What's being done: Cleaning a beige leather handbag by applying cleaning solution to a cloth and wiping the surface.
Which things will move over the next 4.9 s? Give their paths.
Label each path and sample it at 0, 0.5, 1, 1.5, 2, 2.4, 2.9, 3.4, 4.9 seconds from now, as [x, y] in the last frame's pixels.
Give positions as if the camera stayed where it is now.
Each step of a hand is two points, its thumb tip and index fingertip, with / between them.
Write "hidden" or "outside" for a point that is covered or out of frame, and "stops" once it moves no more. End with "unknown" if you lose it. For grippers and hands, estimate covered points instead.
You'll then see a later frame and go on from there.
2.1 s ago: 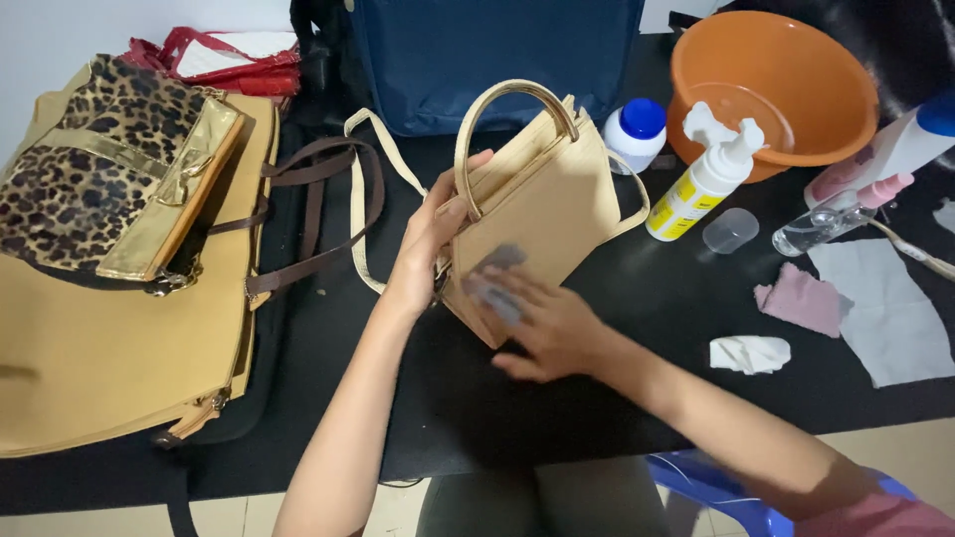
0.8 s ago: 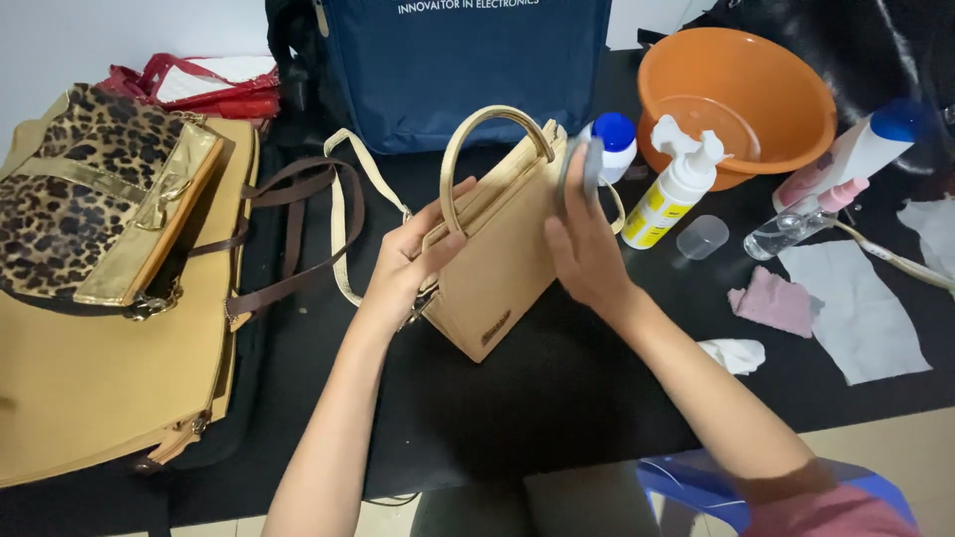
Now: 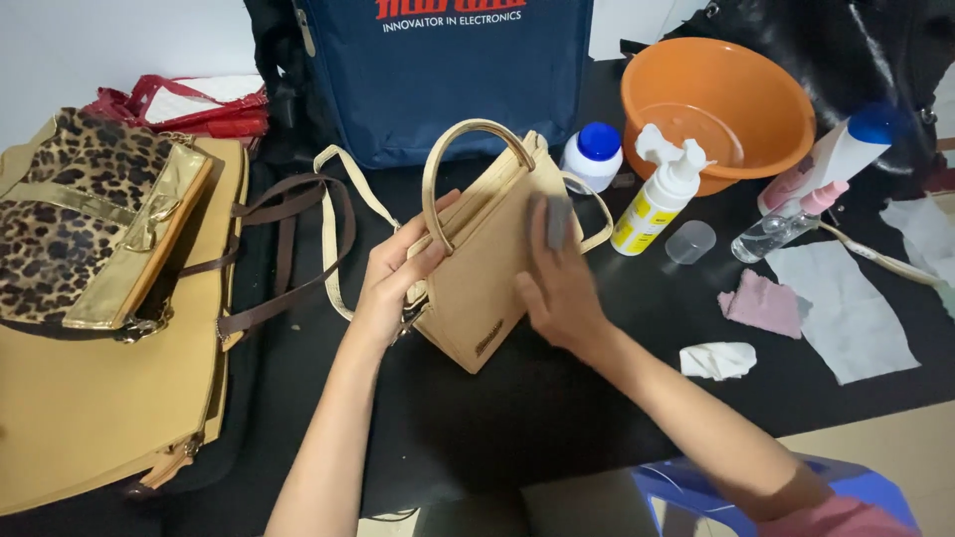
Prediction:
small grey cloth: [554, 222] [541, 251] [549, 255] [541, 256] [549, 235] [522, 249] [507, 244] [501, 230] [485, 252]
left hand: [440, 245]/[453, 198] [438, 241]/[455, 197] [426, 231]/[449, 189] [450, 248]/[446, 196] [447, 250]/[440, 193] [440, 244]/[434, 188] [436, 238]/[430, 186] [432, 236]/[425, 187] [421, 231]/[427, 193]
right hand: [516, 273]/[533, 205] [515, 303]/[518, 239] [523, 302]/[523, 239] [518, 310]/[519, 245] [525, 282]/[527, 219] [499, 302]/[498, 235] [503, 291]/[500, 225] [480, 288]/[471, 218] [459, 325]/[447, 253]

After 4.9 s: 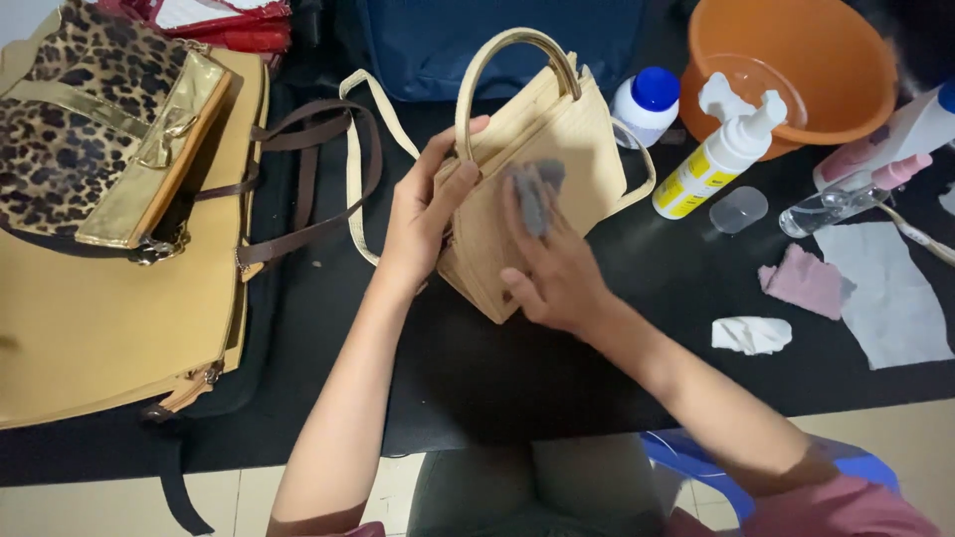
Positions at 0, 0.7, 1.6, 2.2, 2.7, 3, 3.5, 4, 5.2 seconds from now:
beige leather handbag: [524, 191] [532, 195] [524, 199] [520, 193] [523, 193] [526, 193] [525, 190] [526, 195] [550, 181]
small grey cloth: [534, 194] [488, 263] [548, 247] [548, 235] [527, 236] [477, 245] [511, 181] [618, 173] [490, 213]
left hand: [471, 163]/[479, 119] [468, 163]/[476, 122] [481, 172]/[479, 124] [460, 158]/[462, 115] [460, 156]/[464, 116] [458, 155]/[459, 117] [460, 154]/[466, 123] [478, 167]/[480, 130] [474, 153]/[490, 130]
right hand: [499, 271]/[492, 192] [469, 352]/[455, 295] [535, 323]/[520, 264] [528, 311]/[514, 248] [508, 320]/[496, 254] [457, 332]/[437, 268] [474, 256]/[470, 180] [582, 217]/[575, 172] [433, 311]/[445, 214]

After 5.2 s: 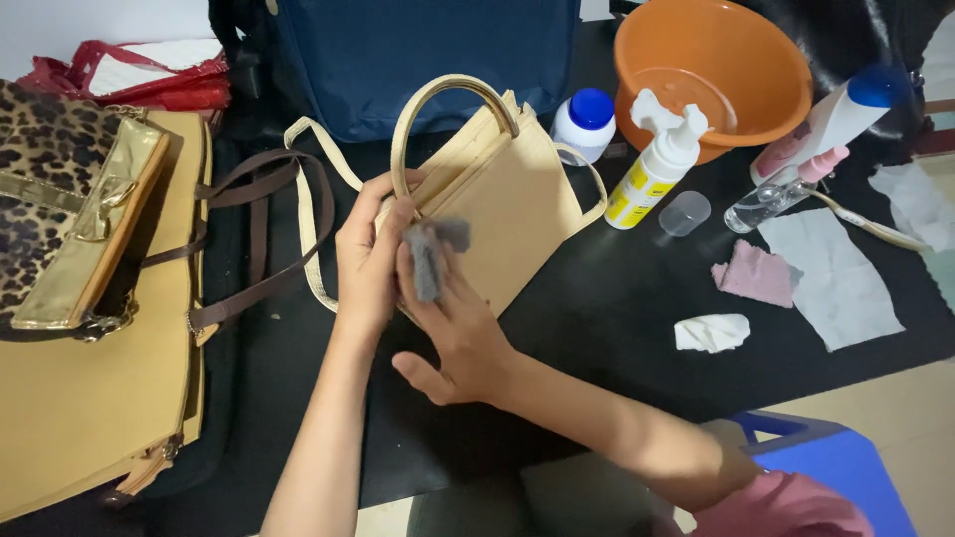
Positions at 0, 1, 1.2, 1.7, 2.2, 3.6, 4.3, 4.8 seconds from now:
beige leather handbag: [486, 216] [473, 228] [473, 223] [476, 224] [475, 223] [458, 223] stops
small grey cloth: [431, 255] [482, 226] [481, 278] [494, 266] [539, 172] [497, 247] [459, 280] [498, 249]
left hand: [408, 199]/[422, 174] [419, 211]/[408, 168] [416, 209]/[407, 168] [406, 196]/[399, 152] [400, 196]/[396, 152] [391, 193]/[388, 160] stops
right hand: [385, 359]/[386, 262] [452, 309]/[443, 254] [477, 360]/[463, 311] [488, 351]/[480, 312] [494, 227]/[516, 158] [468, 330]/[475, 250] [457, 386]/[442, 323] [485, 343]/[469, 270]

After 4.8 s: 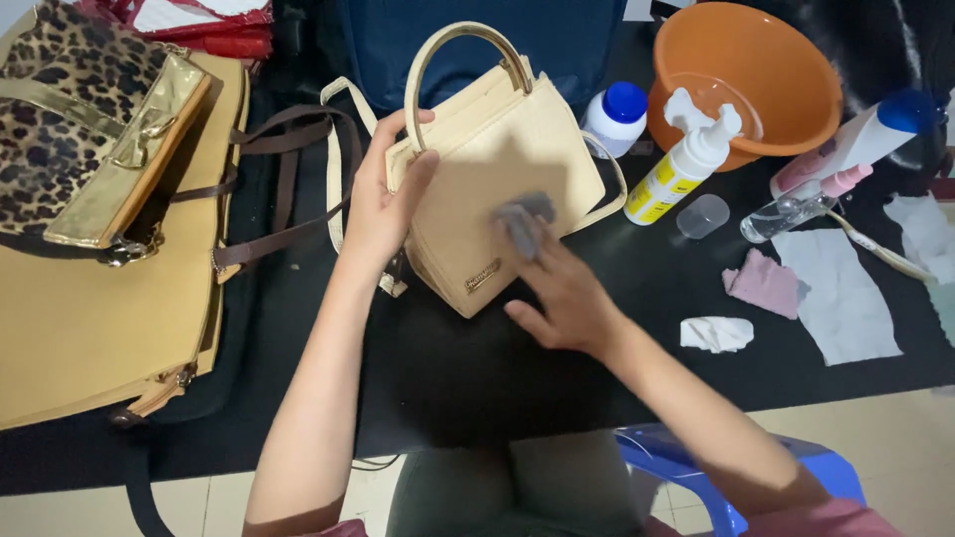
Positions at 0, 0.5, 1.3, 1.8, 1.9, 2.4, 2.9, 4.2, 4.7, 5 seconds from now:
small grey cloth: [524, 222] [551, 207] [584, 230] [587, 128] [574, 117] [509, 184] [446, 294] [514, 291] [509, 312] [615, 154]
left hand: [434, 151]/[431, 113] [431, 148]/[427, 108] [422, 143]/[418, 99] [431, 154]/[434, 108] [436, 154]/[437, 107] [439, 158]/[443, 110] [453, 164]/[457, 129] [462, 168]/[462, 139] [458, 165]/[457, 137] [453, 171]/[451, 128]
right hand: [501, 312]/[493, 240] [527, 282]/[521, 213] [564, 291]/[563, 229] [549, 162]/[572, 101] [535, 156]/[556, 95] [440, 247]/[472, 172] [470, 357]/[416, 295] [466, 330]/[506, 272] [571, 328]/[563, 343] [566, 191]/[602, 134]

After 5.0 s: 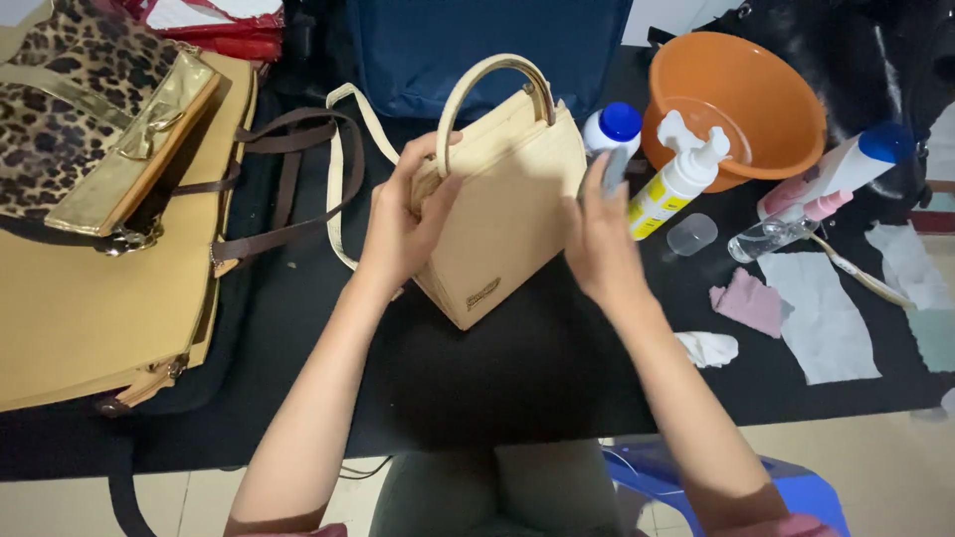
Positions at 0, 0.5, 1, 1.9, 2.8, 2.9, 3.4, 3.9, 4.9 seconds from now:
beige leather handbag: [494, 207] [503, 211] [503, 213] [504, 202] [515, 208] stops
small grey cloth: [610, 170] [549, 231] [461, 311] [532, 163] [455, 296] [463, 303] [583, 277] [602, 130] [584, 148]
left hand: [455, 178]/[456, 136] [462, 186]/[465, 147] [462, 179]/[464, 145] [441, 161]/[473, 157] [440, 160]/[471, 148] [441, 163]/[474, 155] [475, 192]/[470, 155] [467, 185]/[467, 155] [467, 182]/[468, 160]
right hand: [562, 203]/[598, 150] [497, 258]/[530, 204] [416, 371]/[433, 301] [479, 213]/[505, 148] [438, 386]/[455, 343] [450, 388]/[463, 350] [640, 242]/[573, 258] [576, 165]/[585, 114] [523, 187]/[563, 126]

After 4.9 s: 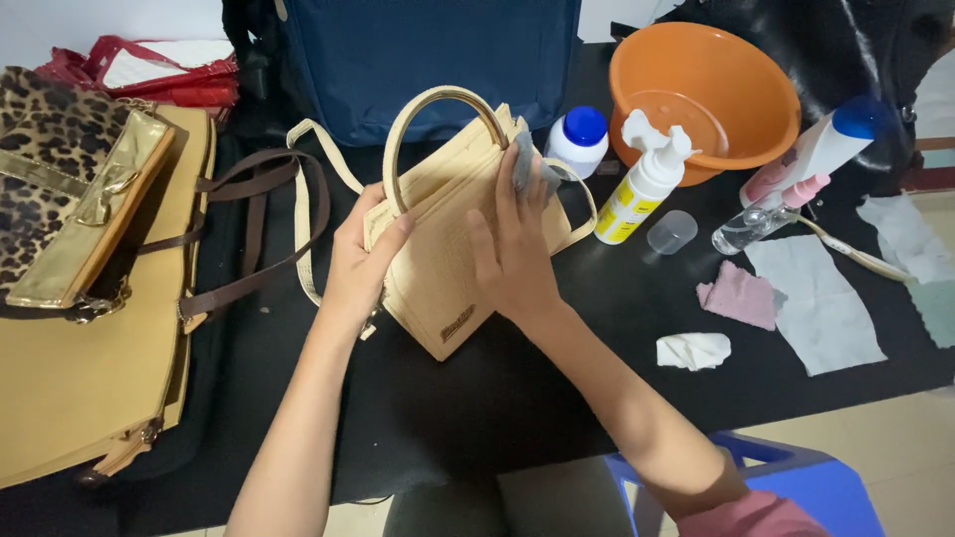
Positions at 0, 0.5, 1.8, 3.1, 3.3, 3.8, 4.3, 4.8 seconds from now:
small grey cloth: [531, 167] [496, 209] [555, 252] [457, 240] [448, 286] [509, 217] [479, 248] [436, 207]
left hand: [414, 216]/[414, 192] [412, 213]/[416, 193] [424, 225]/[431, 200] [408, 219]/[411, 185] [409, 220]/[411, 185] [413, 219]/[415, 185] [399, 209]/[406, 180] [368, 202]/[412, 186]
right hand: [473, 213]/[507, 147] [424, 266]/[465, 186] [501, 269]/[545, 218] [399, 318]/[415, 235] [410, 368]/[415, 300] [460, 272]/[477, 199] [443, 317]/[440, 247] [404, 288]/[387, 224]

